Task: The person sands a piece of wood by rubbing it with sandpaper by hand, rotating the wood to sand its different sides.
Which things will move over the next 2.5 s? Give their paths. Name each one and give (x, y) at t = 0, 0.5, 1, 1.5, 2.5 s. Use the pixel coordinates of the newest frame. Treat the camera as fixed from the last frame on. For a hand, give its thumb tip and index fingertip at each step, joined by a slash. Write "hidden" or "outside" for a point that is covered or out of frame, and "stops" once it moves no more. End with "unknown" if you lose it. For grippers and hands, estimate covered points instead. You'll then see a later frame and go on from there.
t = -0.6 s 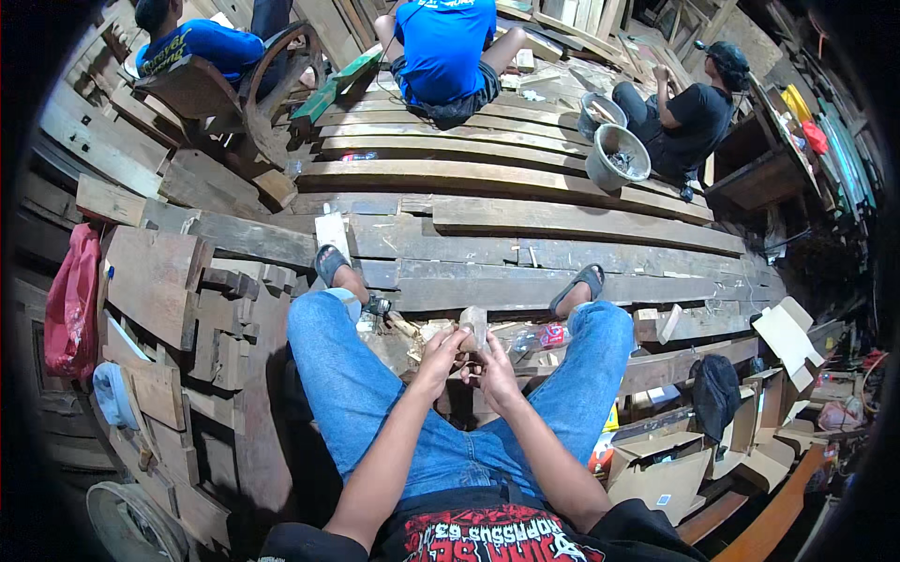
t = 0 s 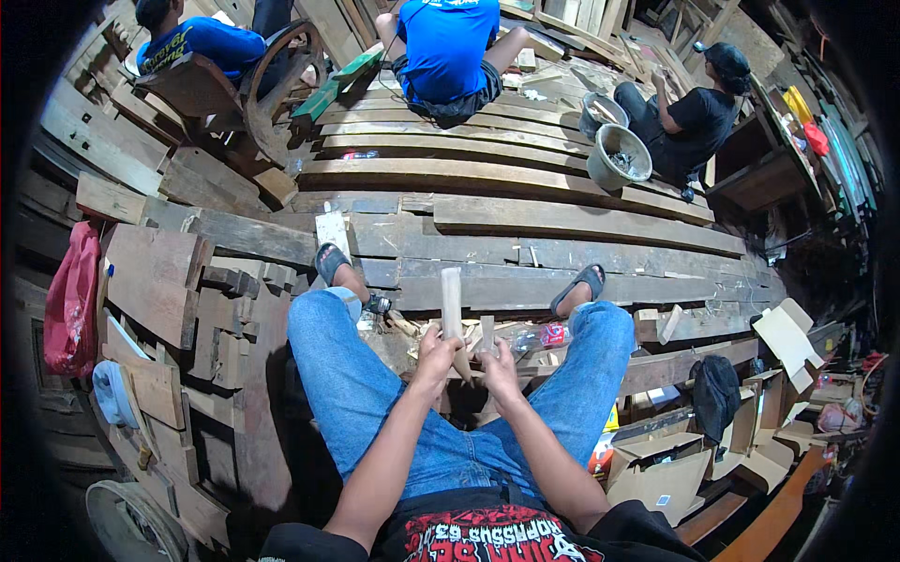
left hand: (460, 340)/(456, 326) (453, 322)/(458, 333) (447, 316)/(457, 322) (464, 326)/(459, 315) (429, 311)/(456, 326)
right hand: (481, 353)/(484, 338) (479, 350)/(481, 337) (475, 347)/(474, 347) stops

